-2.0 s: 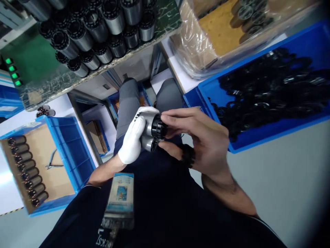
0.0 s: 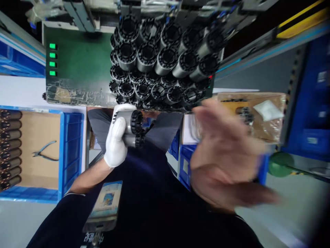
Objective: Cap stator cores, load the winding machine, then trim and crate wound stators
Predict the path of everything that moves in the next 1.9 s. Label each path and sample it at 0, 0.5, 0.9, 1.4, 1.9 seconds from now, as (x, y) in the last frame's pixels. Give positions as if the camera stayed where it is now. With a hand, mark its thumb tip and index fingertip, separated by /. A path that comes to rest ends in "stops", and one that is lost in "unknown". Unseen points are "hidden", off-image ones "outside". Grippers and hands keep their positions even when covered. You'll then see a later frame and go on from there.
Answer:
pair of steel stator cores: hidden (193, 99) (192, 89) (180, 83) (180, 83)

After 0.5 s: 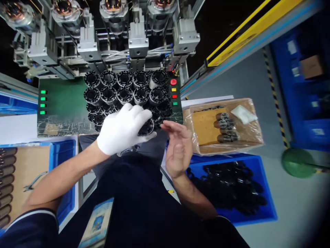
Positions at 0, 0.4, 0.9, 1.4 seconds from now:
pair of steel stator cores: (145, 126) (152, 114) (141, 111) (141, 111)
left hand: (154, 134)/(148, 120) (154, 117)/(153, 103) (135, 126)/(130, 114) (88, 150)/(83, 145)

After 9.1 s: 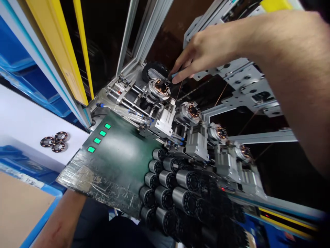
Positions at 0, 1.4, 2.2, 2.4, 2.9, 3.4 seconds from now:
light-blue wire cutters: (174, 74) outside outside stops
copper-wound stator: (162, 86) (162, 86) (162, 87) (160, 87) (134, 118) (108, 148)
copper-wound stator: (193, 110) (193, 110) (193, 110) (193, 108) (184, 106) (140, 148)
right hand: (172, 83)/(175, 73) outside/(250, 236) (210, 119)/(208, 115) (203, 119)/(202, 115) (178, 116)/(180, 110) (149, 176)/(152, 166)

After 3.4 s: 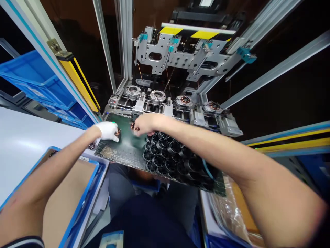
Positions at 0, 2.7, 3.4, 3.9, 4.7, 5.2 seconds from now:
copper-wound stator: (134, 127) (129, 138) stops
copper-wound stator: (185, 101) hidden (118, 145) stops
copper-wound stator: (213, 106) (150, 156) (138, 150) (132, 147) stops
black-capped stator core: hidden hidden hidden (145, 118) (143, 108) (142, 102)
black-capped stator core: hidden hidden (182, 154) (190, 125) (180, 99) (174, 108)
right hand: (137, 134)/(140, 131) (159, 167)/(161, 162) (175, 155)/(175, 148) (179, 134)/(184, 118) (171, 106)/(177, 94) (164, 114)/(172, 103)

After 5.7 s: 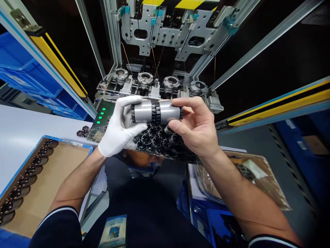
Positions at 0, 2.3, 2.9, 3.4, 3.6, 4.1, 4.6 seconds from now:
black-capped stator core: (143, 112) hidden (120, 70) stops
black-capped stator core: (169, 112) (147, 73) stops
black-capped stator core: hidden hidden hidden (145, 136) (147, 120) (155, 80) (162, 72)
black-capped stator core: hidden hidden hidden (166, 140) (188, 123) (196, 88) (203, 82)
right hand: (165, 125)/(171, 101) (144, 83)/(147, 72) (149, 115)/(147, 107) (166, 146)/(166, 144) (182, 132)/(187, 119) (185, 96)/(191, 88) (195, 88)/(201, 75)

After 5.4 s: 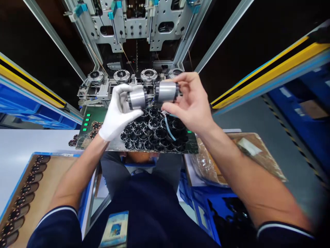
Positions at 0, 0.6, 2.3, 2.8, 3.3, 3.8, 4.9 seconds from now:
copper-wound stator: (93, 135) (93, 135) (93, 135) (93, 135) (93, 135) (93, 135) (85, 146)
black-capped stator core: (137, 99) (135, 131) (150, 67) (151, 71) (149, 75) stops
black-capped stator core: (167, 92) (170, 127) (179, 68) (178, 73) (176, 75) stops
left hand: (144, 111)/(136, 86) (143, 154)/(136, 141) (154, 75)/(153, 66) (149, 83)/(152, 71) (103, 82)/(100, 64) (102, 87)/(105, 71) (94, 141)/(84, 138)
right hand: (161, 107)/(169, 85) (160, 150)/(171, 116) (176, 78)/(175, 67) (171, 85)/(174, 67) (174, 88)/(172, 70) (161, 82)/(158, 65) (186, 137)/(189, 132)

